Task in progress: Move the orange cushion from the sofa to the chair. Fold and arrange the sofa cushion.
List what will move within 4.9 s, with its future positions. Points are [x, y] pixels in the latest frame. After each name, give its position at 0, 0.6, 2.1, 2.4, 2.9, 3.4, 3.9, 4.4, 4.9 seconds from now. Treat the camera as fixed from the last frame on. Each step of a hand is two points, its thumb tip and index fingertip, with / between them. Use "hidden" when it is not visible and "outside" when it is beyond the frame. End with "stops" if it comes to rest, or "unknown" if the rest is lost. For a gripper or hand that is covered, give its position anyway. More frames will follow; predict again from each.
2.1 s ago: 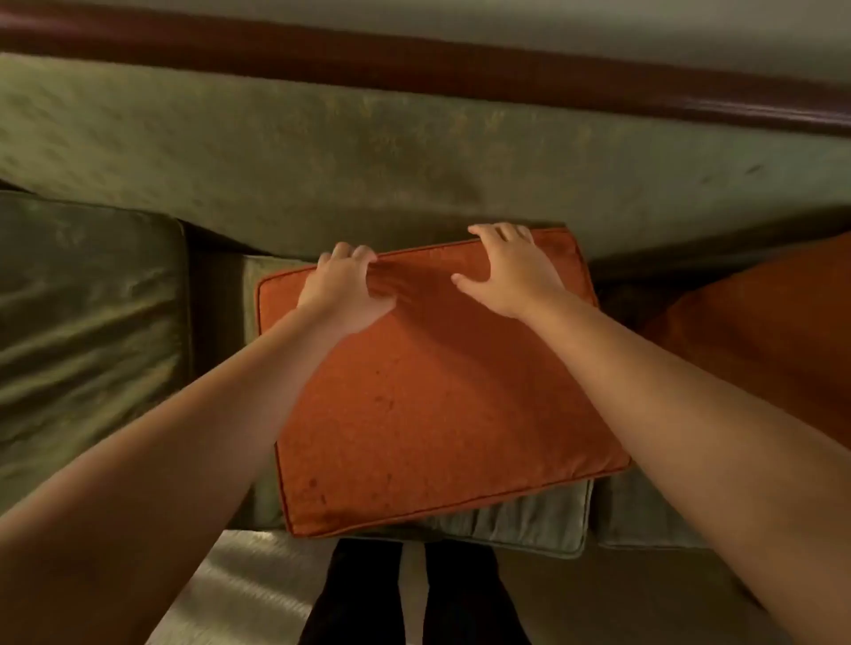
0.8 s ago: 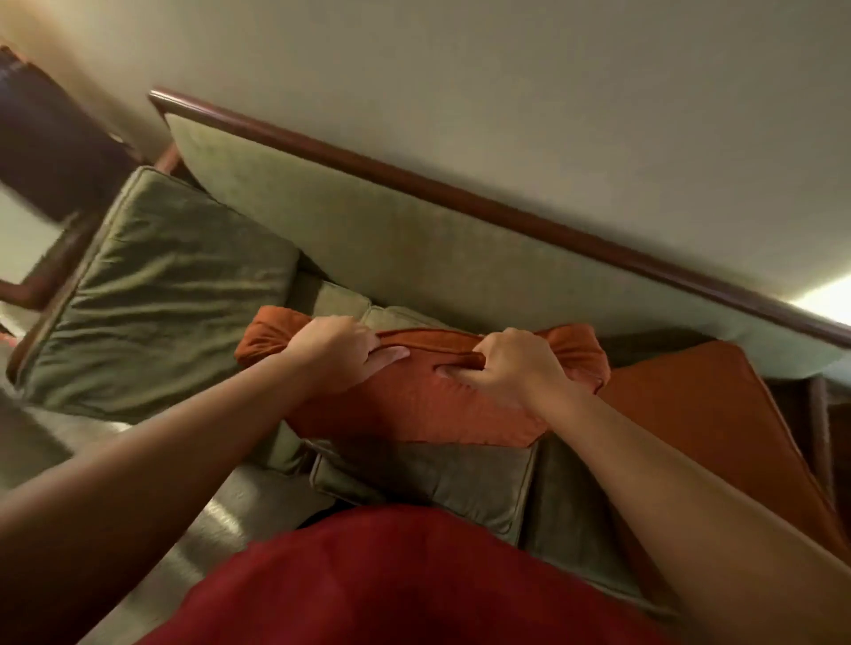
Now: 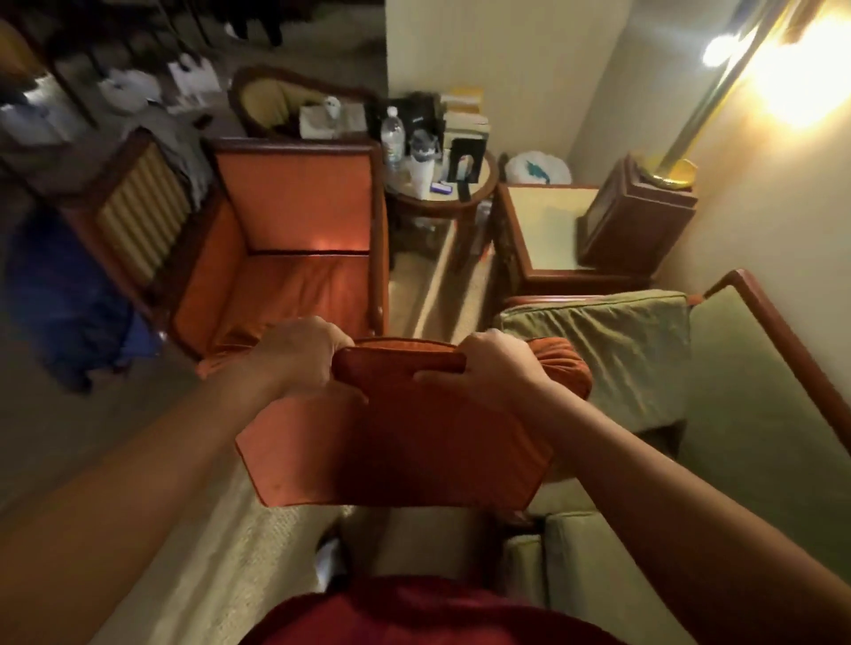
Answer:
orange cushion: [396, 423] [231, 240] [271, 156] [274, 152] [276, 156] [255, 106] hidden hidden hidden
left hand: [369, 407]/[343, 379] [217, 231]/[193, 221] [254, 178]/[253, 169] [259, 175]/[260, 152] [280, 167]/[274, 150] [337, 153]/[357, 143] [462, 322]/[514, 302] outside/[747, 644] outside
right hand: [415, 375]/[473, 377] [279, 242]/[297, 217] [307, 177]/[311, 172] [314, 175]/[319, 153] [305, 168]/[321, 152] [354, 166]/[398, 156] [467, 375]/[549, 403] outside outside

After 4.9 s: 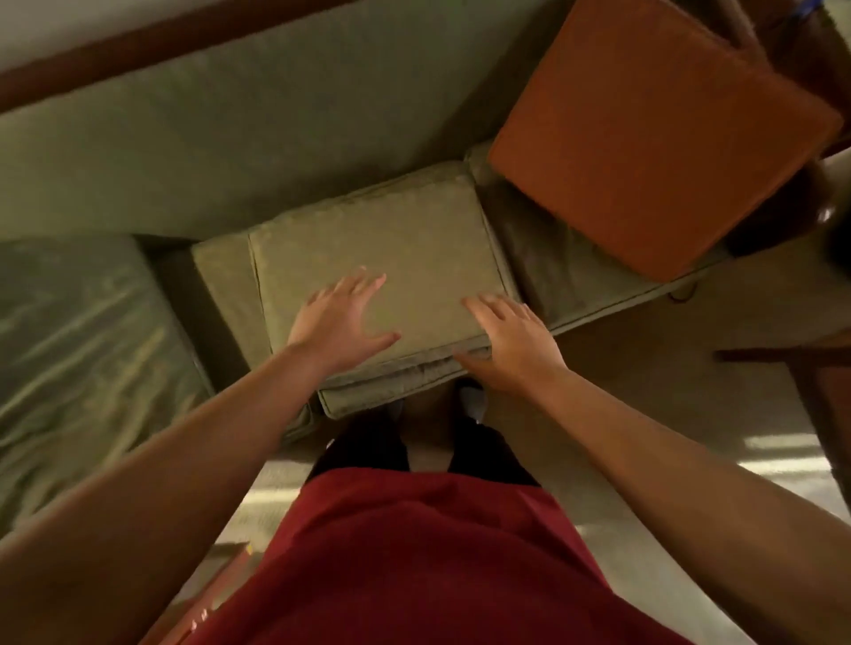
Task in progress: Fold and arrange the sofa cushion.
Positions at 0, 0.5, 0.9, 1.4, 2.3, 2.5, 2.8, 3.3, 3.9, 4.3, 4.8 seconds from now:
green patterned cushion: [379, 266] [379, 266] [374, 265] [362, 194] [331, 99] [332, 102] [333, 104] [314, 111] stops
green patterned cushion: [80, 372] [80, 372] [80, 372] [80, 372] [80, 372] [80, 372] [80, 372] [80, 372] [80, 372] [67, 386] [58, 370]
left hand: [404, 331]/[381, 269] [373, 375]/[360, 348] [353, 351]/[355, 344] [307, 178]/[305, 175] [321, 93]/[267, 39] [314, 99]/[254, 36] [315, 101]/[258, 45] [191, 161]/[130, 133] outside outside outside
right hand: [456, 348]/[466, 292] [458, 354]/[448, 323] [458, 328]/[444, 317] [406, 189]/[416, 163] [342, 73]/[358, 6] [344, 78]/[357, 9] [344, 86]/[353, 15] [204, 164]/[187, 111] [3, 354]/outside outside outside

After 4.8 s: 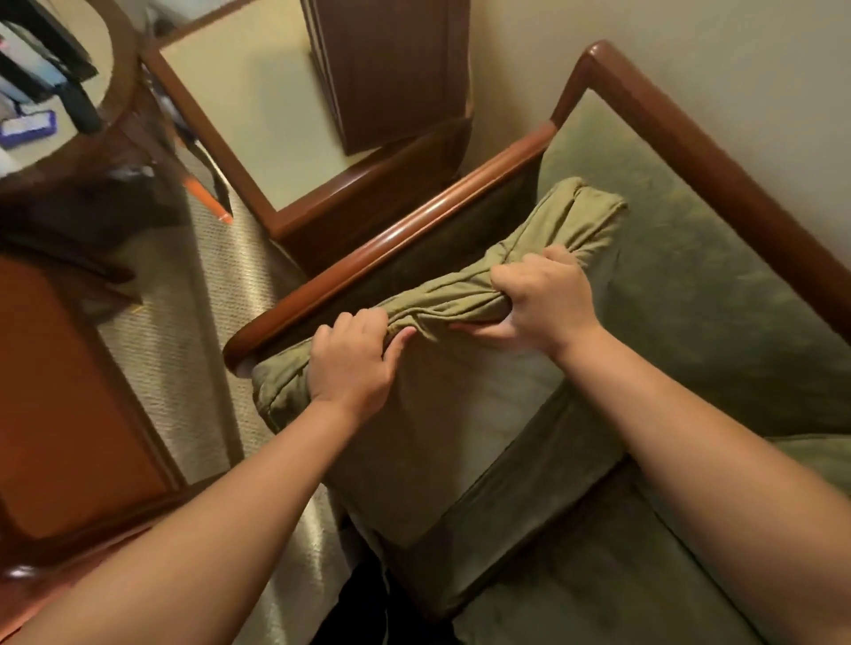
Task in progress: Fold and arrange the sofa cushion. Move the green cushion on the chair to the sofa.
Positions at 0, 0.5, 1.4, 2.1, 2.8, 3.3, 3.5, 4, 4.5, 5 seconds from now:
green patterned cushion: [445, 372] [569, 330] [644, 307] [654, 296] [654, 296] [654, 296] [654, 296] hidden hidden hidden
left hand: [402, 326]/[378, 335] [684, 209]/[623, 213] [585, 297]/[608, 189] [604, 303]/[564, 267] outside unknown
right hand: [459, 318]/[508, 291] [724, 312]/[764, 351] [711, 387]/[814, 379] [669, 407]/[708, 420] outside unknown

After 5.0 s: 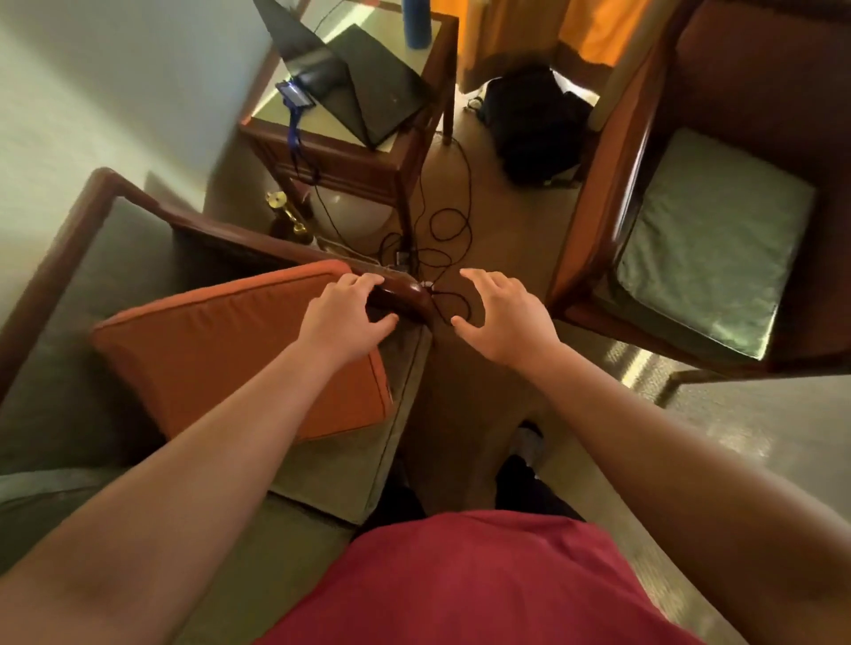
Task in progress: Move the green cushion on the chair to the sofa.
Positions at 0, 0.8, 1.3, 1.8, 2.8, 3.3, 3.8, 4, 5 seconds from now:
green patterned cushion: [714, 246] [714, 246] [714, 246] [663, 274] [784, 208] outside [683, 322] [561, 398] [209, 596]
left hand: [396, 314]/[379, 277] [684, 231]/[677, 207] [751, 164]/[742, 149] [733, 160]/[712, 149] outside outside outside/[833, 273] [746, 406]/[651, 450] outside
right hand: [454, 315]/[467, 266] [731, 258]/[744, 235] [794, 176]/[809, 165] [745, 163]/[763, 163] outside outside outside [821, 473]/[708, 338] outside

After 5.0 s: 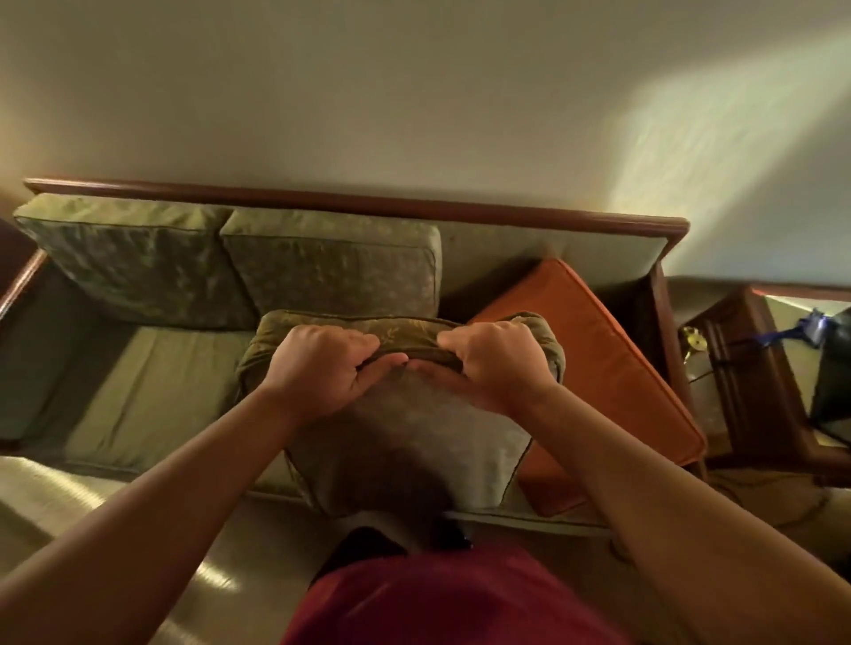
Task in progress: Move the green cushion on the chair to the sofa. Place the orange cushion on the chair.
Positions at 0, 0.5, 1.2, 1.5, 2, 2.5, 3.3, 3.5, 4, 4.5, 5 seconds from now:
orange cushion: [592, 379] [592, 379] [592, 379] [592, 379] [592, 379] [580, 374] [643, 420] [752, 523] outside outside outside
green patterned cushion: [403, 419] [365, 318] [377, 292] [408, 316] stops
left hand: [398, 351]/[357, 364] [345, 235]/[317, 251] [377, 214]/[370, 197] [491, 268]/[500, 247] [584, 338]/[602, 307] [571, 347]/[592, 313] [623, 395]/[635, 364] [799, 522]/[777, 458] outside outside outside
right hand: [416, 361]/[456, 363] [355, 243]/[390, 254] [440, 233]/[462, 213] [567, 304]/[599, 281] [635, 364]/[674, 358] [600, 374]/[650, 375] [682, 454]/[721, 471] [814, 579]/outside outside unknown

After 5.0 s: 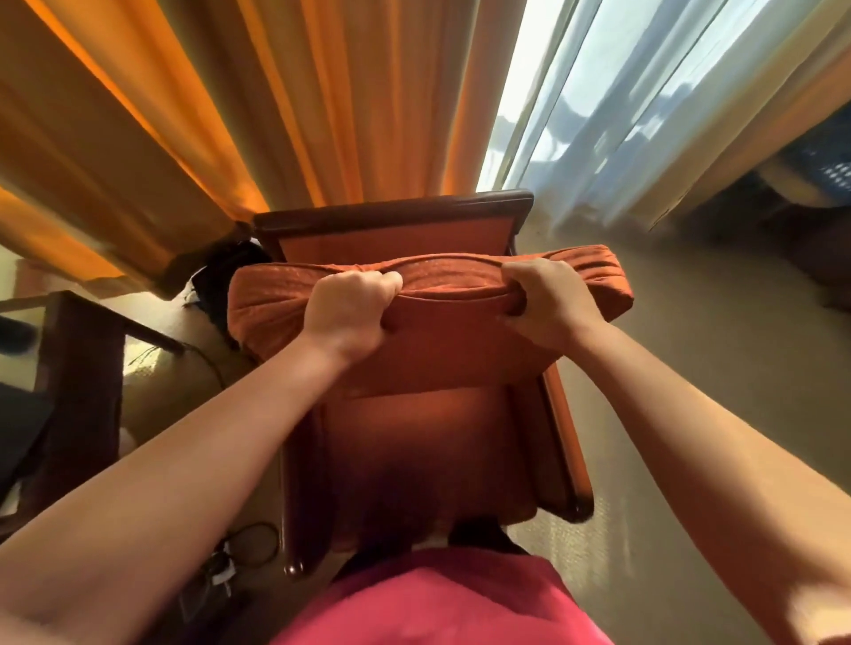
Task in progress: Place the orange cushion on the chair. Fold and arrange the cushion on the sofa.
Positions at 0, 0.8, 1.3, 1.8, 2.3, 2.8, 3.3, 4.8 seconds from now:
orange cushion: [428, 326] [407, 287] [403, 281] [398, 290] [398, 290] [398, 290] hidden hidden
left hand: [377, 322]/[383, 308] [358, 278]/[365, 267] [354, 289]/[339, 230] [385, 306]/[354, 236] [261, 537]/[180, 483] outside unknown
right hand: [503, 317]/[518, 298] [445, 276]/[450, 258] [444, 284]/[439, 225] [432, 291]/[441, 227] [329, 510]/[307, 405] outside unknown

